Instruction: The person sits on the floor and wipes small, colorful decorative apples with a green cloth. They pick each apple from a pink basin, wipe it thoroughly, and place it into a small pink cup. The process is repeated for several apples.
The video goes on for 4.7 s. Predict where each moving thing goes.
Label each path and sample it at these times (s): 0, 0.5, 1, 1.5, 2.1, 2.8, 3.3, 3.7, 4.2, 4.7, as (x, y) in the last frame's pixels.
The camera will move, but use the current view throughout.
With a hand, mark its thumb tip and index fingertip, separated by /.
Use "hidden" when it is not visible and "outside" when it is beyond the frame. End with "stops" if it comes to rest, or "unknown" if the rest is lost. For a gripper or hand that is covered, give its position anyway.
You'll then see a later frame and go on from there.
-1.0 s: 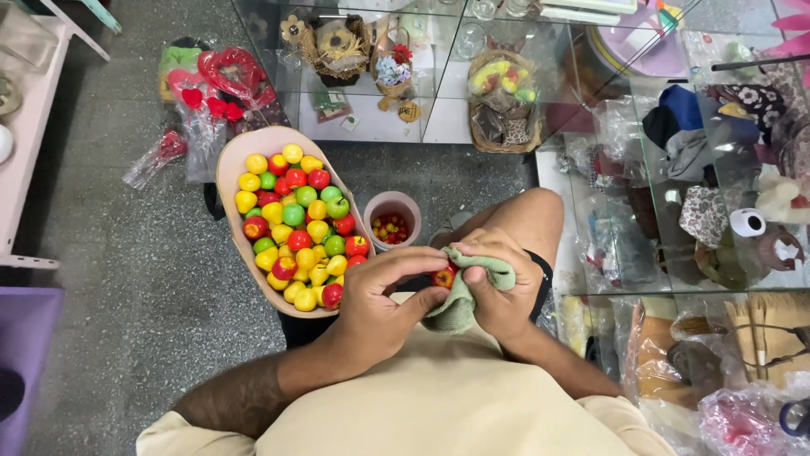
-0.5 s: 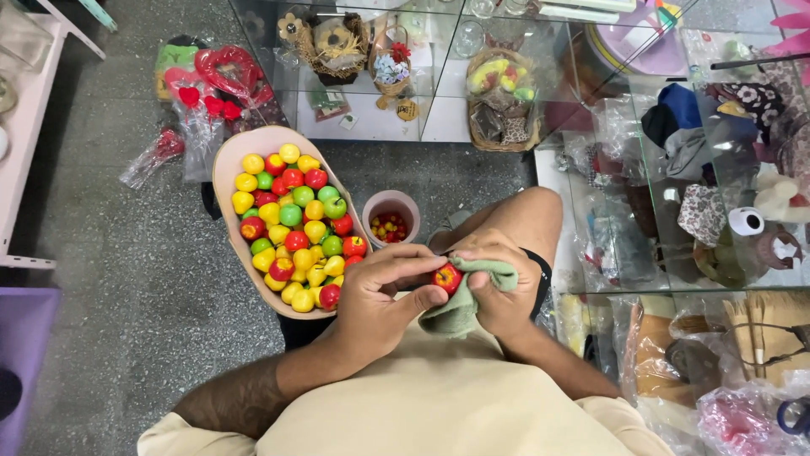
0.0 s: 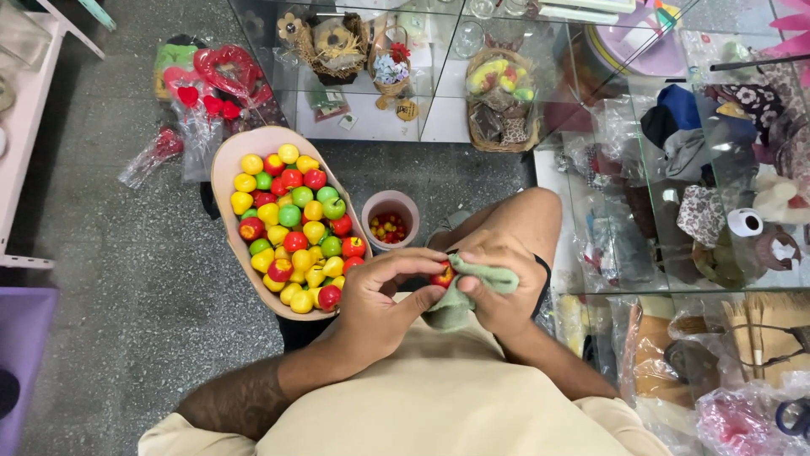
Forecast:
small red decorative apple: (442, 275) (442, 268) (454, 266) (422, 211) hidden hidden hidden hidden hidden hidden
green cloth: (466, 289) (465, 287) (474, 302) (433, 238) (454, 236) (447, 243) (455, 235) (471, 242) (427, 287) (435, 264)
small green decorative apple: (332, 208) (332, 208) (332, 208) (332, 208) (332, 208) (332, 208) (349, 205) (428, 256) (434, 260) (429, 265)
left hand: (447, 286)/(444, 263) (441, 281)/(434, 259) (452, 279)/(441, 246) (359, 243)/(349, 230) (317, 231)/(305, 224) (334, 220)/(327, 197) (346, 222)/(341, 191) (416, 265)/(418, 229) (431, 271)/(419, 234) (422, 268)/(429, 243)
right hand: (455, 282)/(459, 257) (464, 266)/(454, 252) (456, 266)/(446, 246) (417, 217)/(426, 209) (455, 203)/(456, 206) (443, 212)/(447, 218) (455, 217)/(446, 220) (481, 207)/(466, 203) (427, 291)/(436, 212) (442, 304)/(443, 227)

